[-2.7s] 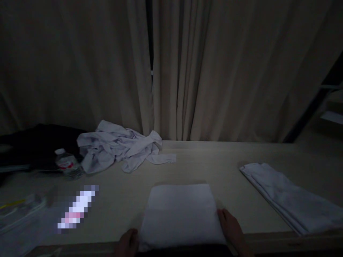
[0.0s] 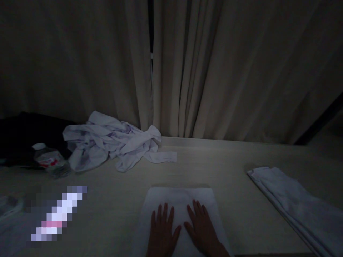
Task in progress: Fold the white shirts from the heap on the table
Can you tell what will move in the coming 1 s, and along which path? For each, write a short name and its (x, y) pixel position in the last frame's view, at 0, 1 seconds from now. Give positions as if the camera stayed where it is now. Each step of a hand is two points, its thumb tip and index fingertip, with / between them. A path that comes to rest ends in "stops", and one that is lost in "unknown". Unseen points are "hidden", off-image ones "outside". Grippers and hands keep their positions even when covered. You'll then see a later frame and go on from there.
left hand: (177, 227)/(175, 208) (165, 226)/(161, 208)
right hand: (187, 225)/(187, 206) (197, 222)/(199, 206)

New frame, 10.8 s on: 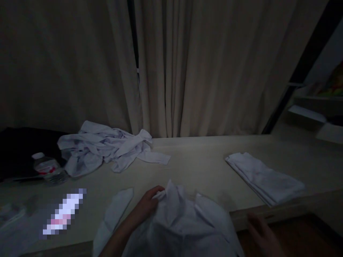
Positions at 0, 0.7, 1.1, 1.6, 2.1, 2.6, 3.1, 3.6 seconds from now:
white collared shirt: (178, 228) (170, 243) (174, 240) (174, 243) (176, 248) (190, 252) (185, 254) outside
left hand: (156, 206)/(167, 195) (148, 200)/(148, 206) (150, 201)/(152, 207) (151, 207)/(155, 212) (148, 214)/(155, 206) (181, 215)/(179, 227) (177, 212)/(172, 226) (175, 219)/(173, 222)
right hand: (241, 218)/(240, 213) (196, 205)/(191, 203) (200, 196)/(201, 199) (187, 204)/(193, 205) (197, 197)/(192, 204) (203, 201)/(200, 208) (205, 219)/(204, 215) (205, 219)/(198, 216)

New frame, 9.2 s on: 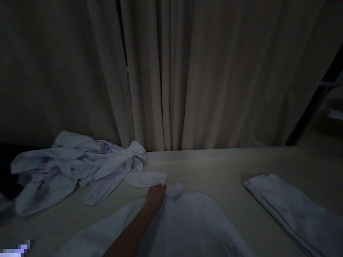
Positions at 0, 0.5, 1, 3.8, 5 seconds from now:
white collared shirt: (171, 232) (168, 235) (153, 235) (158, 228) (169, 230)
left hand: (160, 193)/(164, 190) (153, 222)/(154, 222) (130, 256)/(132, 240) (138, 222)/(139, 214) (155, 204)/(157, 206)

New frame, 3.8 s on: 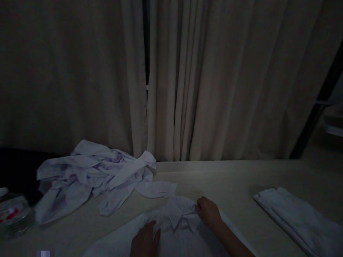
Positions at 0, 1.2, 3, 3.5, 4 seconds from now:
white collared shirt: (176, 239) (188, 240) (181, 235) (181, 240) (185, 248)
left hand: (156, 232)/(155, 223) (174, 213)/(174, 216) (192, 223)/(192, 212) (217, 252)/(209, 223) (219, 254)/(209, 222)
right hand: (197, 206)/(197, 207) (207, 218)/(202, 216) unknown

